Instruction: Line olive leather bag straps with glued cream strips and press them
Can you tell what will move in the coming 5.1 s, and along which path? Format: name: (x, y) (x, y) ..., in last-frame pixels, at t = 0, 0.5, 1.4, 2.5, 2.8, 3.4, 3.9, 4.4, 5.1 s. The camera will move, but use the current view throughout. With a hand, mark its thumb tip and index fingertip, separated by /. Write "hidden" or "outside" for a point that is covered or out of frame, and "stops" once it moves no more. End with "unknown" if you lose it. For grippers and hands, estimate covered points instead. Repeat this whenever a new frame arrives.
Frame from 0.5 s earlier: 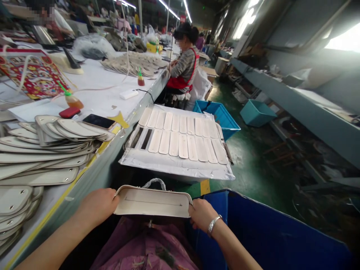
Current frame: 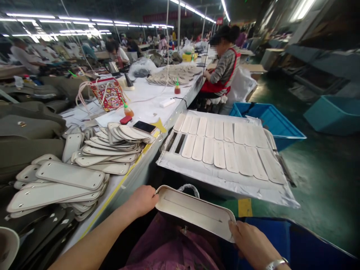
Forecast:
left hand: (158, 195)/(153, 203) (158, 194)/(155, 205) (160, 190)/(156, 203) (160, 195)/(155, 205) (159, 191)/(157, 200) (165, 196)/(159, 200) stops

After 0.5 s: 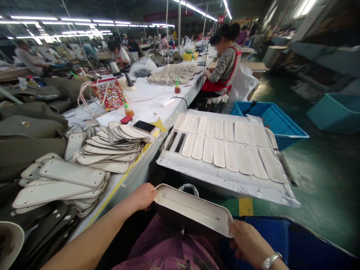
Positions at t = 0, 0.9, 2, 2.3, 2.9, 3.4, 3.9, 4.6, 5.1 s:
olive leather handbag with cream base: (192, 211) (194, 209) (194, 210) (193, 211) (185, 209) stops
left hand: (156, 191)/(154, 201) (159, 187)/(155, 200) (158, 192)/(153, 201) (158, 188)/(156, 197) (163, 193)/(158, 197) (165, 194)/(158, 196) (164, 194)/(159, 195) (164, 192)/(158, 194) (161, 194)/(157, 193)

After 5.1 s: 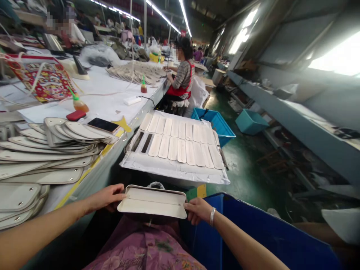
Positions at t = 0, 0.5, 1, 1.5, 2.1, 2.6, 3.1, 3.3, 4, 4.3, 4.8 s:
olive leather handbag with cream base: (154, 202) (157, 209) (158, 213) (159, 213) (154, 207) (151, 203) (156, 203) (158, 204) (154, 202) stops
left hand: (128, 195)/(123, 195) (173, 197)/(176, 201) (171, 201)/(172, 203) (166, 199)/(174, 198) (149, 196)/(163, 194) (127, 194)/(143, 189) (137, 200)/(145, 187) (140, 204)/(145, 188) (172, 218)/(170, 221) (172, 219)/(171, 221) (172, 217)/(169, 216)
right hand: (183, 205)/(187, 212) (185, 197)/(185, 203) (185, 200)/(186, 207) (180, 198)/(180, 202) (165, 193)/(160, 196) (146, 188)/(141, 192) (156, 189)/(152, 194) (162, 191)/(160, 196) (185, 220)/(182, 220) (185, 219)/(182, 223) (184, 216)/(184, 221)

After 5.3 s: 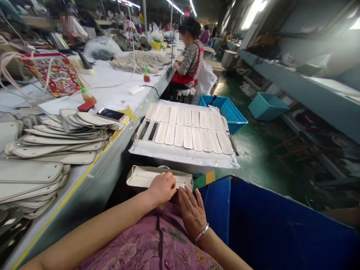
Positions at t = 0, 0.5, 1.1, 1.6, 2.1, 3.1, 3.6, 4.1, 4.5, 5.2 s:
olive leather handbag with cream base: (157, 178) (160, 182) (160, 180) (159, 181) (157, 176) (154, 175) (154, 175) (154, 175) (154, 175) (156, 189)
yellow forked template tool: (128, 113) (128, 113) (128, 113) (128, 113) (128, 113) (128, 113) (128, 113) (128, 113) (164, 147) (196, 187)
left hand: (173, 190)/(173, 187) (157, 188)/(154, 192) (139, 183)/(136, 186) (128, 182)/(128, 185) (125, 179)/(128, 164) (117, 167)/(116, 155) (126, 144)/(128, 136) (126, 148)/(130, 142) (147, 129)/(152, 134) (188, 173)/(194, 175)
right hand: (186, 205)/(176, 193) (171, 205)/(169, 190) (155, 200)/(154, 186) (145, 194)/(140, 184) (135, 189)/(130, 180) unknown

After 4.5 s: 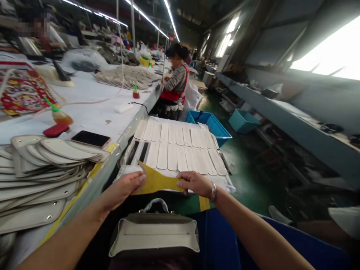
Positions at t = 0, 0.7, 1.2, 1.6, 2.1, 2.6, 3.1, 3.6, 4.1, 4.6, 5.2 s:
olive leather handbag with cream base: (155, 234) (160, 241) (156, 237) (154, 242) (156, 242) (158, 241) (170, 246) (156, 240) (154, 240) (150, 238) (152, 241)
yellow forked template tool: (160, 182) (199, 232) (199, 225) (201, 228) (198, 233) (217, 235) outside (207, 263) (203, 264) (190, 257) (215, 225)
left hand: (142, 174)/(147, 173) (193, 223)/(200, 222) (188, 222)/(193, 228) (191, 216)/(186, 231) (192, 227)/(192, 233) (199, 223)/(193, 228) (200, 258)/(196, 219) (191, 260)/(199, 218) (184, 259)/(204, 221) (177, 259)/(200, 226) (189, 268)/(191, 224)
right hand: (178, 181)/(177, 182) (201, 215)/(204, 225) (190, 207)/(194, 216) (188, 211)/(194, 219) (188, 215)/(191, 225) (217, 214)/(221, 235) (226, 256)/(216, 253) (211, 261)/(210, 258) (204, 254)/(201, 259) (194, 243)/(188, 247) (224, 225)/(216, 221)

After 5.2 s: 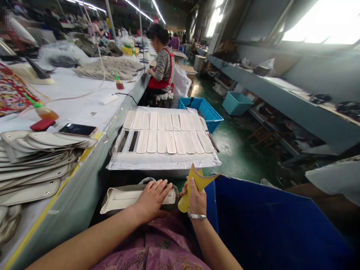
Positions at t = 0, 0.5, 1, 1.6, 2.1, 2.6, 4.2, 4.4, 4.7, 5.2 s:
olive leather handbag with cream base: (138, 200) (140, 195) (142, 198) (142, 197) (147, 199) hidden (134, 204) (133, 204) (135, 199) (143, 195)
yellow forked template tool: (195, 186) (183, 176) (145, 181) (116, 180) (116, 178) (125, 182) (100, 244) (93, 244) (92, 236) (106, 221)
left hand: (169, 214)/(171, 185) (169, 211)/(169, 184) (99, 189)/(116, 184) (86, 195)/(117, 187) (98, 200)/(112, 196) unknown
right hand: (192, 177)/(189, 178) (176, 169)/(177, 175) (140, 180)/(147, 177) (93, 184)/(110, 182) (92, 193)/(107, 186) (104, 184)/(116, 185) (95, 226)/(98, 233) (92, 222)/(91, 231) (93, 218)/(93, 231) (104, 210)/(103, 227)

